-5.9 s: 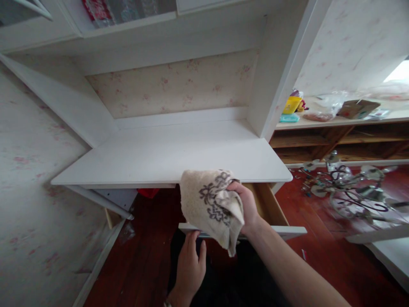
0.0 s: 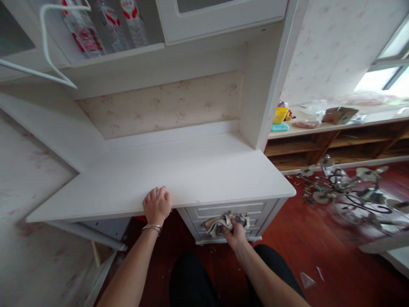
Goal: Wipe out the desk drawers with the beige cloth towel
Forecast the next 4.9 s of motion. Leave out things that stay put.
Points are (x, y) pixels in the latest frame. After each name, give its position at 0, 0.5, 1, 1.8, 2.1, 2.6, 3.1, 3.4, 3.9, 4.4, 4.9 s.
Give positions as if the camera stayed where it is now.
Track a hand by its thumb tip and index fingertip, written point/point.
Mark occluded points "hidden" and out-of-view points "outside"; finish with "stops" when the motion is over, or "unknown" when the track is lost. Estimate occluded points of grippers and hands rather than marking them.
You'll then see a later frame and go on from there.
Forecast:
beige patterned cloth towel: (224, 224) (257, 212) (203, 176) (182, 177) (183, 177) (188, 177) (190, 179) (191, 179) (192, 182) (192, 177) (190, 178)
left hand: (165, 193)/(165, 188) (165, 194)/(164, 188) (165, 194)/(165, 189) (163, 195)/(164, 188) (163, 195)/(164, 188) (167, 186)/(169, 181) (180, 185)/(178, 179) (178, 183)/(181, 178) (178, 196)/(184, 190) (181, 195)/(186, 193) (208, 165)/(204, 159)
right hand: (229, 219)/(229, 211) (262, 209)/(259, 200) (209, 174)/(205, 170) (193, 176)/(187, 172) (192, 177)/(195, 180) (208, 171)/(200, 164) (199, 166)/(198, 164) (201, 178)/(199, 175) (208, 202)/(207, 195) (210, 188)/(210, 189) (208, 186)/(209, 188)

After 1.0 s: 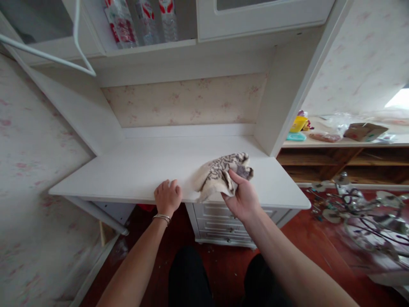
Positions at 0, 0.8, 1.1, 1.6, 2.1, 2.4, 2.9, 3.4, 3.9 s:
beige patterned cloth towel: (220, 173) (196, 172) (196, 172) (201, 173) (202, 175) (203, 175) (204, 178) (204, 174) (202, 174)
left hand: (177, 186)/(176, 182) (175, 187)/(176, 181) (175, 187)/(176, 181) (180, 179)/(182, 174) (192, 180)/(190, 173) (190, 177)/(194, 173) (190, 190)/(195, 185) (193, 190)/(197, 188) (221, 164)/(217, 158)
right hand: (227, 172)/(223, 168) (207, 173)/(202, 168) (206, 174)/(208, 177) (221, 171)/(213, 162) (214, 163)/(213, 162) (214, 176)/(213, 173) (219, 200)/(219, 193) (222, 187)/(221, 188) (220, 184)/(221, 187)

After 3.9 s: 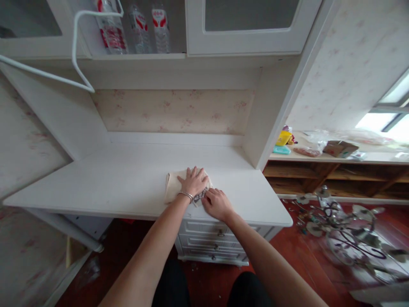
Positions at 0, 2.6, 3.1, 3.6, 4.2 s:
right hand: (204, 198)/(205, 201) (257, 193)/(256, 193) stops

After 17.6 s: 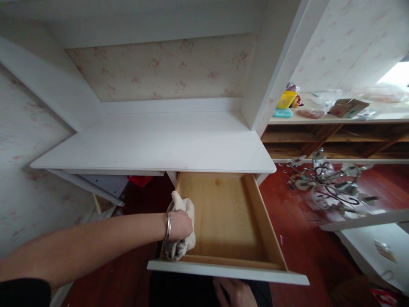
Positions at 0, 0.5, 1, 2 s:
beige patterned cloth towel: (207, 206) (186, 189) (178, 189) hidden

